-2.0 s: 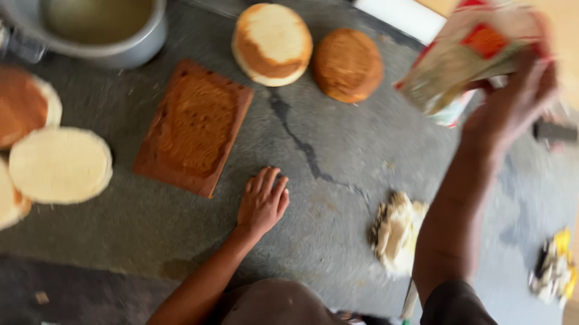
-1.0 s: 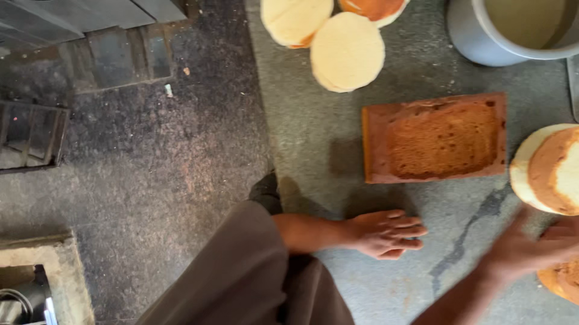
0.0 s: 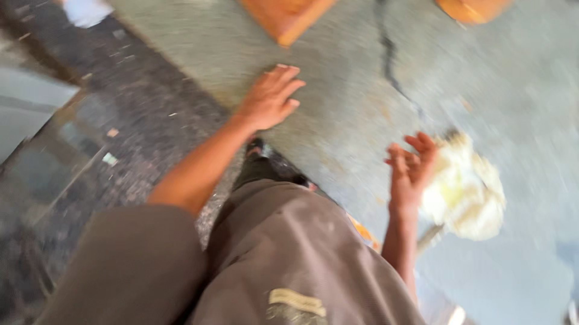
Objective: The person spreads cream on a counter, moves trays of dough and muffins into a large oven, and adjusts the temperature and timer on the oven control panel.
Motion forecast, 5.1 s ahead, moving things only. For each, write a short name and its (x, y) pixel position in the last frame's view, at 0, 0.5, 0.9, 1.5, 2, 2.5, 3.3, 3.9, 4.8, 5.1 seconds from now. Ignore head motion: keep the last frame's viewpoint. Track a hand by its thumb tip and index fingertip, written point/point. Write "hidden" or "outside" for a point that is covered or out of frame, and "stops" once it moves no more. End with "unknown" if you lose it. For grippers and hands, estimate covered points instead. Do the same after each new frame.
palette knife with green and black handle: (432, 235) (432, 235) (427, 232) (426, 223) (419, 220) (415, 219) (433, 233) (421, 214) (415, 216) (435, 236)
right hand: (398, 149)/(422, 134) (416, 249)/(428, 252) (409, 241)/(423, 235) (411, 230)/(417, 227) (408, 228)/(412, 225) (404, 230)/(409, 227) (421, 236)/(426, 233) (406, 219)/(413, 216) (414, 226)/(419, 222) (435, 243)/(432, 241)

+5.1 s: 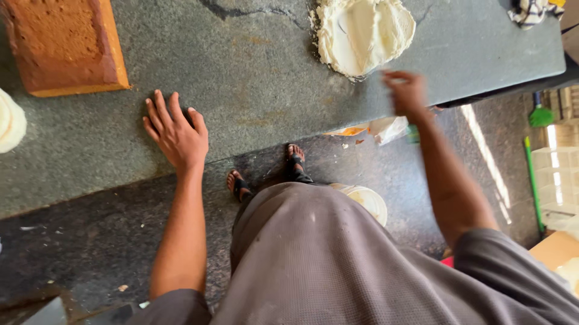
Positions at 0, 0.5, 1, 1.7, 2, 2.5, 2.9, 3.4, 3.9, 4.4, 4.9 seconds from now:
palette knife with green and black handle: (384, 74) (348, 75) (364, 66) (391, 64) (381, 72) (375, 63) (378, 68) (397, 71) (375, 73) (365, 74) (382, 77)
right hand: (388, 78)/(386, 79) (358, 87)/(358, 81) (363, 85)/(362, 76) (389, 78)/(389, 71) (385, 89)/(383, 84) (371, 74)/(372, 72) (378, 80)/(377, 77) (402, 75)/(401, 75) (383, 88)/(381, 83) (370, 88)/(368, 85) (384, 89)/(377, 83)

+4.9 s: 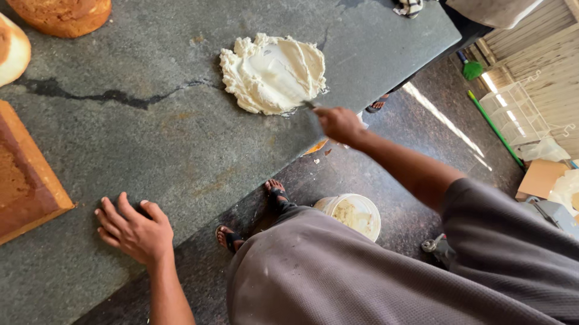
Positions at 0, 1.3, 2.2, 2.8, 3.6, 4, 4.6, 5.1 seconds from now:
palette knife with green and black handle: (309, 105) (264, 114) (329, 86) (307, 87) (296, 94) (288, 119) stops
right hand: (316, 115)/(308, 111) (272, 122)/(268, 104) (336, 98)/(334, 88) (314, 96)/(314, 92) (302, 107)/(305, 105) (292, 129)/(294, 124) (294, 135)/(295, 129) (299, 132)/(299, 129)

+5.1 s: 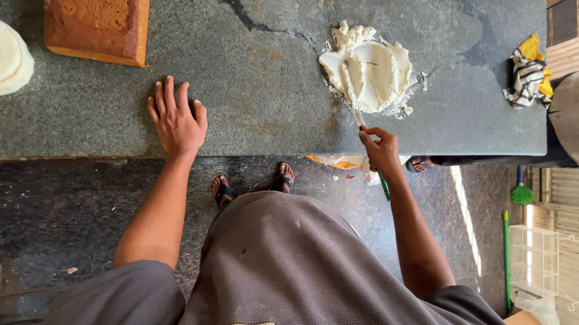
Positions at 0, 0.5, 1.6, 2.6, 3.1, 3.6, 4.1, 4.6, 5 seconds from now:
palette knife with green and black handle: (358, 117) (384, 111) (358, 109) (361, 110) (388, 103) (392, 137) (329, 74) (403, 101) (346, 83)
mound of white cream: (368, 72) (368, 64) (374, 69) (373, 72) (379, 72) (372, 72) (376, 54) (380, 59) (381, 65)
right hand: (361, 132)/(360, 130) (384, 116)/(384, 119) (374, 124)/(372, 120) (376, 121)/(373, 117) (385, 126)/(389, 110) (387, 155)/(389, 152) (333, 87)/(336, 72) (398, 125)/(407, 110) (345, 97)/(352, 84)

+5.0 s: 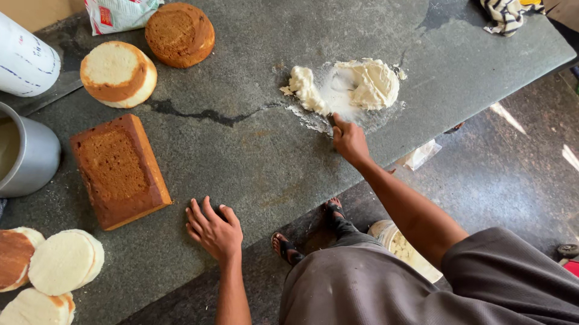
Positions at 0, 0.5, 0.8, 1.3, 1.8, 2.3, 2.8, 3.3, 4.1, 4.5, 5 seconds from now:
palette knife with green and black handle: (330, 117) (372, 123) (413, 118) (389, 100) (419, 97) (393, 111) (379, 113) (372, 117) (427, 104) (403, 105) (364, 127)
mound of white cream: (351, 87) (365, 84) (376, 83) (366, 80) (361, 92) (356, 92) stops
right hand: (336, 130)/(336, 115) (384, 144)/(377, 126) (427, 132)/(418, 116) (397, 112)/(396, 97) (425, 127)/(421, 110) (399, 125)/(401, 120) (381, 120)/(381, 121) (377, 125)/(373, 122) (431, 122)/(423, 121) (404, 121)/(399, 116) (374, 133)/(369, 128)

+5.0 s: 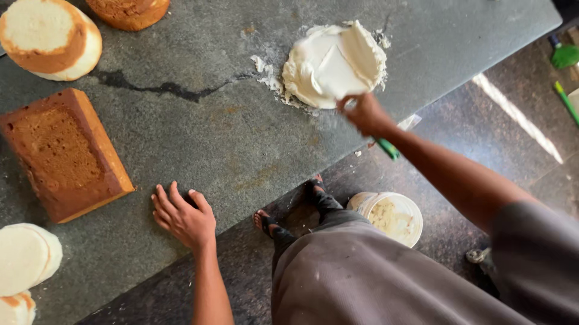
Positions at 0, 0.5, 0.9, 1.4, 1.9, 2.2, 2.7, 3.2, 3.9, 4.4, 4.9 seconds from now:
palette knife with green and black handle: (342, 101) (352, 96) (414, 91) (294, 120) (376, 85) (384, 95) (378, 87) (390, 43) (381, 111) (346, 112) (362, 86)
mound of white cream: (334, 65) (332, 66) (332, 66) (318, 62) (331, 64) (330, 56) (324, 61) (312, 72) (320, 77) (320, 64) (330, 57)
right hand: (352, 108)/(347, 102) (365, 115)/(359, 103) (416, 114)/(415, 94) (309, 125)/(304, 106) (390, 101)/(383, 84) (387, 100)/(388, 87) (379, 107)/(377, 86) (402, 87)/(399, 60) (397, 134)/(392, 112) (349, 114)/(350, 112) (368, 108)/(364, 101)

